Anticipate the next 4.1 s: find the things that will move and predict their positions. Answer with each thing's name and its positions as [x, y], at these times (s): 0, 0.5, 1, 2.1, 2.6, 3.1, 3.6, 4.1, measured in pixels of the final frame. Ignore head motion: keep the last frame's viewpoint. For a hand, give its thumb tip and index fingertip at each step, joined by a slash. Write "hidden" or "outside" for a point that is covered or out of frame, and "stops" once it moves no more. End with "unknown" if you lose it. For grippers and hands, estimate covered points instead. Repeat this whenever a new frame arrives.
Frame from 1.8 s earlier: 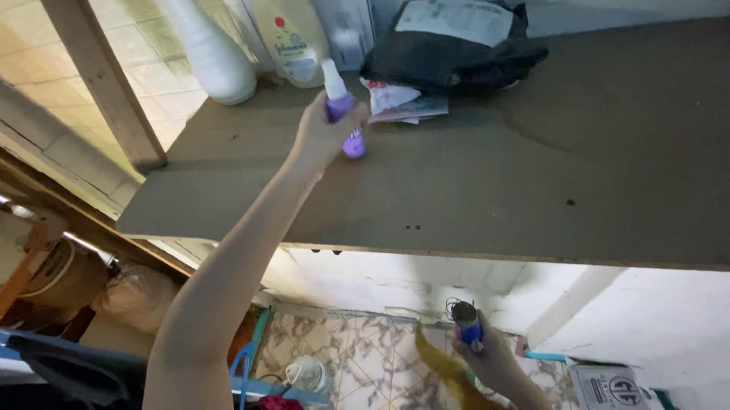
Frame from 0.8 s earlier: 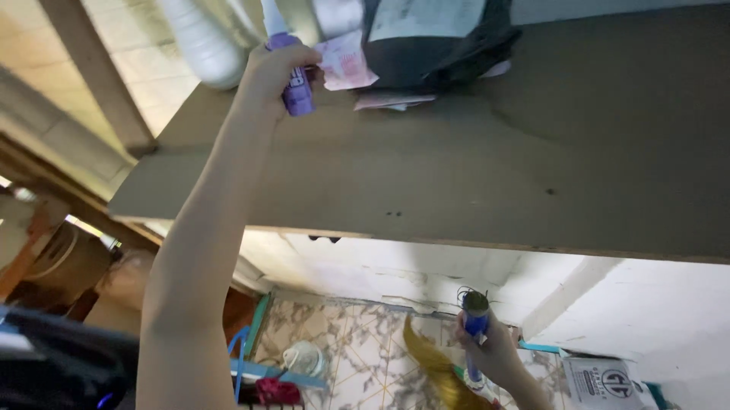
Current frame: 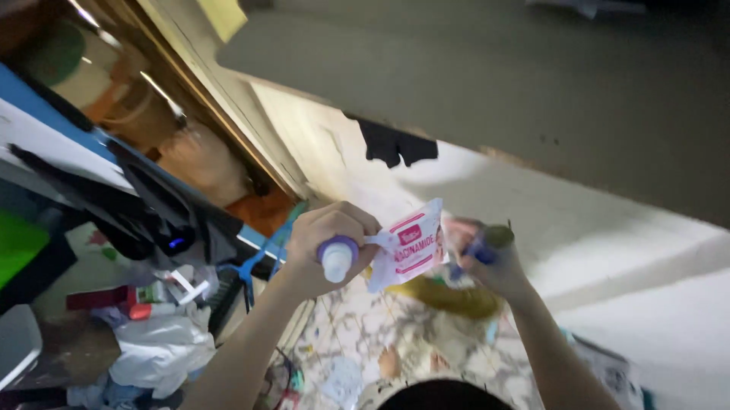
purple spray bottle: [338, 255] [445, 241] [563, 344] outside [600, 337] [343, 256] [198, 350] [107, 322]
straw broom with blue handle: [456, 274] [469, 304] outside outside outside [465, 311] [339, 297] [339, 319]
pink and white niacinamide sachet: [408, 245] [499, 254] [589, 379] outside hidden hidden hidden hidden
left hand: [379, 250]/[357, 241] [471, 260]/[466, 244] [567, 367]/[572, 357] outside [610, 347]/[622, 336] [351, 253]/[342, 243] [197, 338]/[187, 346] [111, 313]/[92, 329]
right hand: [460, 254]/[462, 233] [482, 277]/[495, 257] outside outside outside [442, 289]/[444, 285] [326, 296]/[328, 293] [340, 306]/[343, 305]

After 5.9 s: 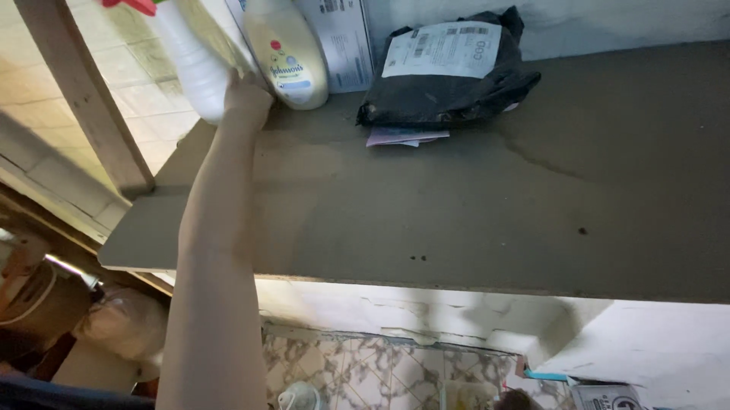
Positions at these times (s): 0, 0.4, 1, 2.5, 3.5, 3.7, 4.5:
straw broom with blue handle: hidden outside [421, 386] outside outside outside outside
small brown hair clip: hidden [276, 119] [247, 188] outside hidden hidden hidden
left hand: [259, 115]/[262, 100] [261, 114]/[275, 112] [230, 214]/[229, 204] outside [268, 139]/[212, 94] [299, 92]/[235, 51] [291, 60]/[257, 41]

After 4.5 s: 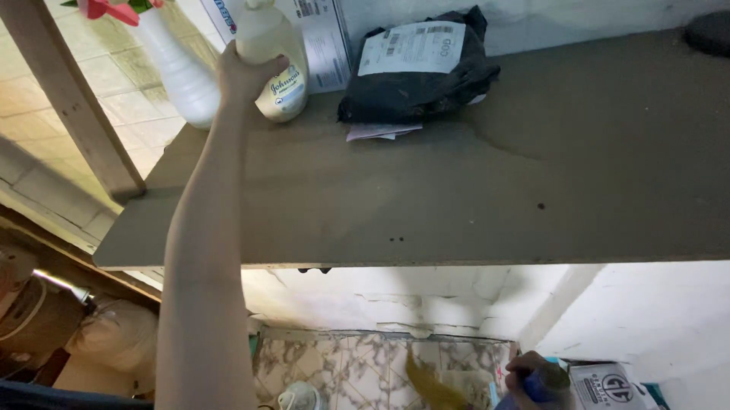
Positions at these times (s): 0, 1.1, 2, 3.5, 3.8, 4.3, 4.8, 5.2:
straw broom with blue handle: [504, 401] outside outside outside outside outside outside outside
black plastic parcel with white label: [419, 71] [427, 52] hidden outside outside outside outside outside
Johnson's baby wash pump bottle: [274, 66] [285, 83] stops
left hand: [283, 63]/[251, 46] [401, 56]/[399, 44] unknown
right hand: [510, 386]/[513, 372] [535, 385]/[540, 385] [519, 376]/[523, 372] [347, 397]/[340, 384] outside/[317, 403] outside/[329, 401] outside/[366, 392] [364, 395]/[356, 378]

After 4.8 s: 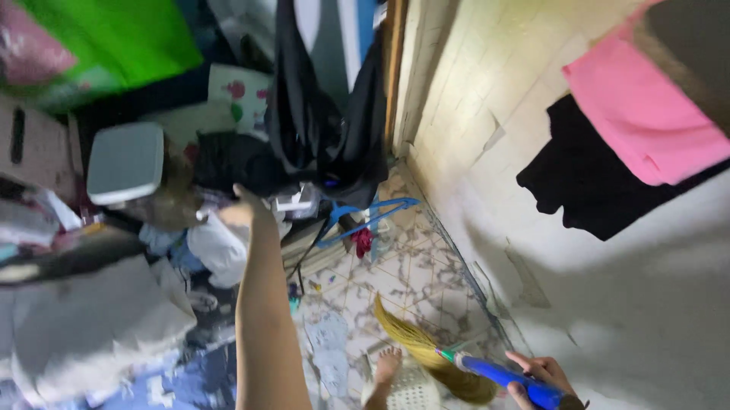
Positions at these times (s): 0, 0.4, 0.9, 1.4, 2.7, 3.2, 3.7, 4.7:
straw broom with blue handle: [462, 360] [531, 393] outside outside hidden outside outside outside
left hand: [236, 180]/[210, 203] [475, 211]/[428, 199] outside outside outside outside outside outside
right hand: [506, 382]/[510, 355] [564, 401]/[571, 379] outside outside unknown

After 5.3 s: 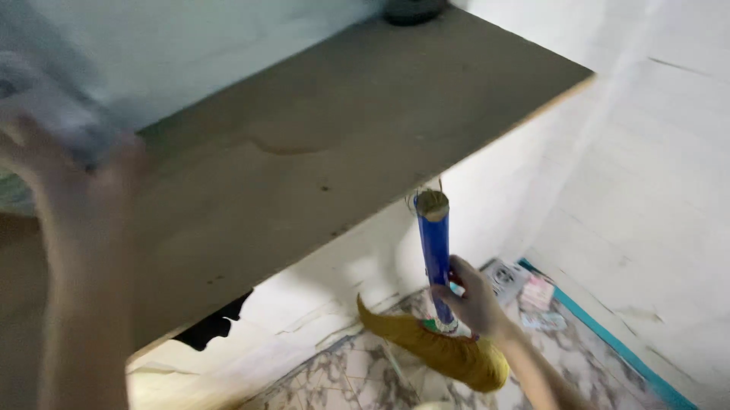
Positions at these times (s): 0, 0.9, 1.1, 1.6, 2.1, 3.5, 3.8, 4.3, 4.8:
straw broom with blue handle: [446, 322] [580, 341] [579, 347] [566, 371] outside outside outside outside outside
left hand: [163, 210]/[76, 185] [521, 280]/[506, 204] [515, 286]/[513, 225] [540, 311]/[547, 263] [610, 387]/[647, 331] outside outside outside outside
right hand: [434, 287]/[435, 269] [577, 298]/[591, 284] [583, 302]/[599, 287] [602, 347]/[623, 333] [647, 388]/[678, 380] outside outside outside outside

